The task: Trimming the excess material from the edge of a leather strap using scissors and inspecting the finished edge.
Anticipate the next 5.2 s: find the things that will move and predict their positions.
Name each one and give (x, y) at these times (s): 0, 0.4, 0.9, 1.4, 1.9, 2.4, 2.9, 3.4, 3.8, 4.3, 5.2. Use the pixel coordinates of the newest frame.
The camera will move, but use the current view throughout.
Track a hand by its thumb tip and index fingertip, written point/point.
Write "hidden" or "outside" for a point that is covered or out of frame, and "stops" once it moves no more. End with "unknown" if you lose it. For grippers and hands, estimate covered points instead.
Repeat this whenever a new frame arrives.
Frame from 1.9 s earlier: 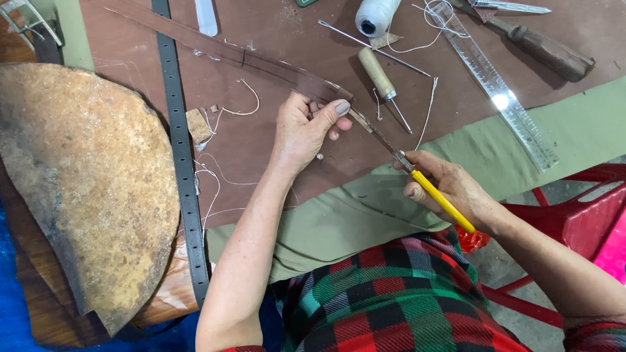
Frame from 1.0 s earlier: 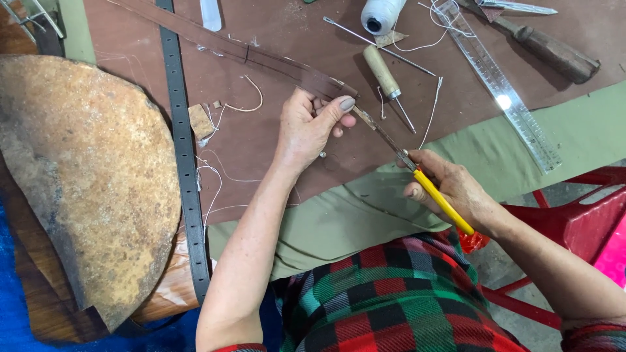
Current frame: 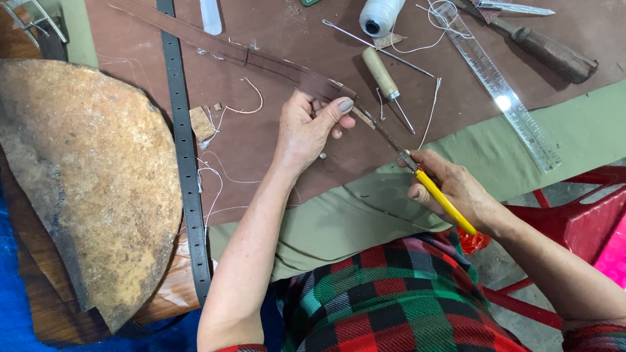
right hand: (404, 184)/(400, 160) (401, 181)/(397, 158) (403, 182)/(400, 157) (403, 184)/(399, 160) (402, 187)/(401, 159) (400, 188)/(399, 160) (397, 180)/(394, 156) (391, 181)/(390, 156) (393, 182)/(392, 157) (395, 183)/(392, 163) (393, 185)/(390, 168)

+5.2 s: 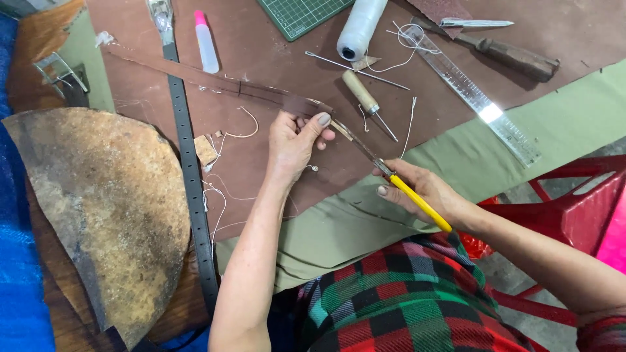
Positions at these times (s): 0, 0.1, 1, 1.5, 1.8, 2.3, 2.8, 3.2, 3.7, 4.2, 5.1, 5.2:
scissors with yellow and orange handles: (385, 170) (384, 170) (390, 173) (391, 174) (390, 173) (389, 170) (388, 169) (387, 167) (392, 172) (405, 146) (362, 151) (362, 151)
brown leather strap: (239, 88) (240, 89) (234, 85) (241, 86) (243, 87) (242, 89) (241, 89) (237, 88) (239, 88) (231, 88) (226, 89) (226, 90)
left hand: (327, 113)/(324, 111) (328, 115)/(324, 111) (320, 113)/(319, 107) (326, 117)/(325, 110) (331, 117)/(329, 112) (330, 118)/(327, 111) (331, 116)/(328, 110) (322, 112)/(321, 108) (327, 115)/(324, 110) (318, 106)/(313, 105) (309, 108)/(301, 108) (309, 108)/(300, 108)
right hand: (380, 189)/(376, 174) (377, 188)/(375, 174) (386, 192)/(382, 179) (386, 191)/(382, 180) (387, 190)/(383, 181) (382, 186)/(380, 176) (383, 185)/(378, 173) (384, 186)/(380, 176) (385, 190)/(381, 174) (403, 162)/(388, 148) (358, 166)/(348, 159) (357, 166)/(348, 160)

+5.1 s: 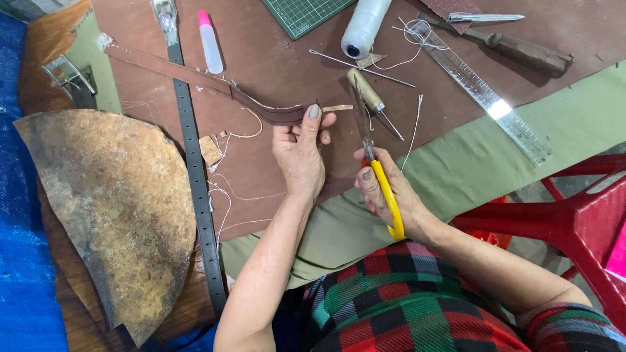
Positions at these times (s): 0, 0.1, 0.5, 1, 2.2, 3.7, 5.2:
scissors with yellow and orange handles: (369, 151) (369, 151) (365, 150) (364, 148) (398, 139) (449, 90) (449, 90)
brown leather strap: (231, 90) (231, 90) (230, 92) (233, 93) (238, 93) (270, 87) (238, 84)
left hand: (314, 107)/(307, 108) (314, 107)/(305, 107) (315, 106)/(306, 107) (317, 107)/(309, 109) (327, 109)/(319, 108) (343, 143)/(343, 137) (294, 108)/(283, 101)
right hand: (365, 166)/(354, 159) (363, 167)/(354, 160) (359, 165)/(350, 160) (358, 163)/(349, 159) (383, 158)/(382, 137) (357, 140)/(342, 130) (299, 99)/(288, 78)

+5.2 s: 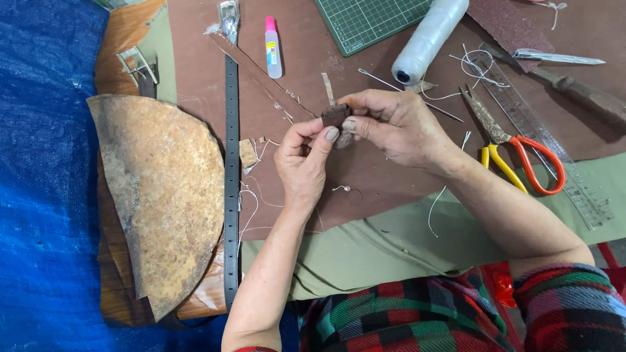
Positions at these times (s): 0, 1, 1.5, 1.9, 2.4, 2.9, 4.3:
left hand: (335, 129)/(326, 121) (331, 134)/(323, 118) (341, 136)/(331, 121) (342, 134)/(331, 123) (365, 148)/(336, 108) (313, 128)/(318, 113) (325, 128)/(325, 133)
right hand: (341, 126)/(334, 103) (347, 135)/(341, 120) (347, 137)/(341, 123) (340, 144)/(338, 123) (347, 117)/(343, 102) (347, 148)/(340, 139) (340, 152)/(335, 144)

